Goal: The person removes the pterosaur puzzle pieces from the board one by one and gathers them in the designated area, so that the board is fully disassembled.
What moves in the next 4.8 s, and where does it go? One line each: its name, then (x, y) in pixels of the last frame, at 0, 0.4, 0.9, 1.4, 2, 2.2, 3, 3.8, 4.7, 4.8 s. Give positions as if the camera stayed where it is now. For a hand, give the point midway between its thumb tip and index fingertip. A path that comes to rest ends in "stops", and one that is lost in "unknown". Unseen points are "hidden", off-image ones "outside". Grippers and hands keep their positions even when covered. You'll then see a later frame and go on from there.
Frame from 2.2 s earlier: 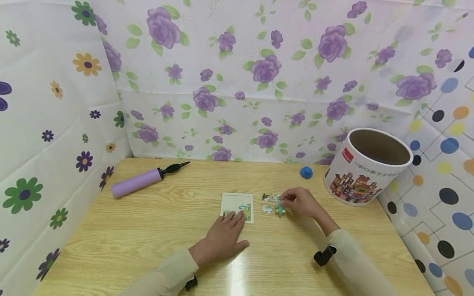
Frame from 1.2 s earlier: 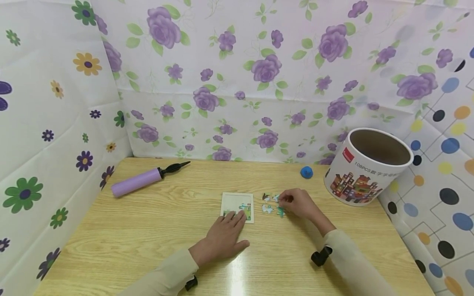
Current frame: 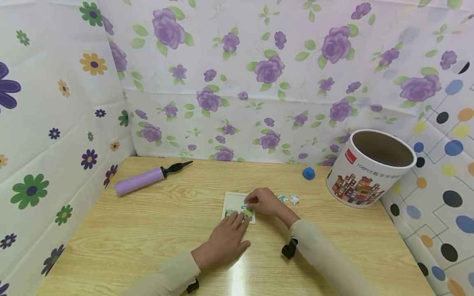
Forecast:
teal and white edge puzzle piece: (246, 207) (246, 207) (246, 206) (246, 206) (271, 203) (281, 203) (296, 211) stops
right hand: (243, 203) (243, 204) (243, 203) (243, 200) (267, 197) (277, 198) (291, 205) (287, 204) (248, 201) (244, 201)

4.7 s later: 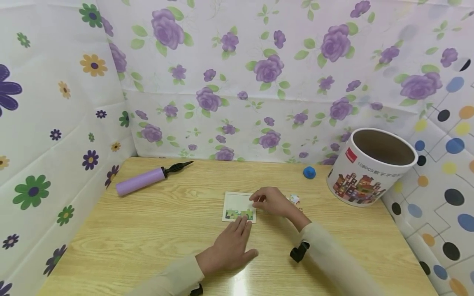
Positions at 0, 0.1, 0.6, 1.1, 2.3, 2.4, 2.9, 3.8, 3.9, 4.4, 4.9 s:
green corner puzzle piece with dark patch: (230, 214) (230, 214) (230, 214) (230, 214) (241, 206) (244, 205) (262, 207) (269, 221) stops
right hand: (248, 201) (245, 201) (231, 204) (227, 207) (239, 197) (242, 196) (260, 200) (265, 215) (265, 215) (264, 214) (253, 208)

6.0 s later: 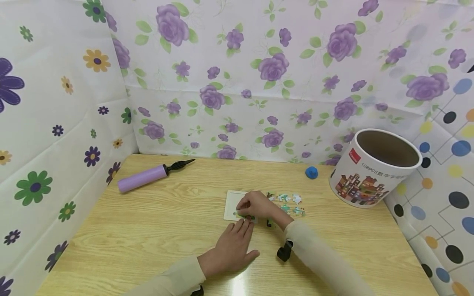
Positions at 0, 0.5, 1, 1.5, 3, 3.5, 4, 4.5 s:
green edge puzzle piece: (240, 214) (241, 211) (259, 210) (279, 214) (286, 224) stops
right hand: (234, 210) (236, 207) (253, 202) (273, 206) (279, 217) (266, 208) (250, 206) (247, 207)

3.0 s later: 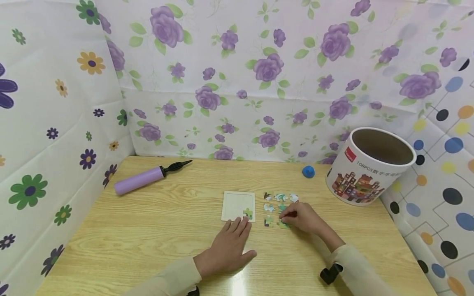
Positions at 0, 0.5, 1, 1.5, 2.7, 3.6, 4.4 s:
green and yellow corner puzzle piece: (248, 214) (248, 214) (248, 214) (249, 214) (262, 208) (295, 215) (300, 224)
right hand: (276, 216) (263, 207) (247, 206) (244, 207) (258, 200) (291, 207) (295, 216)

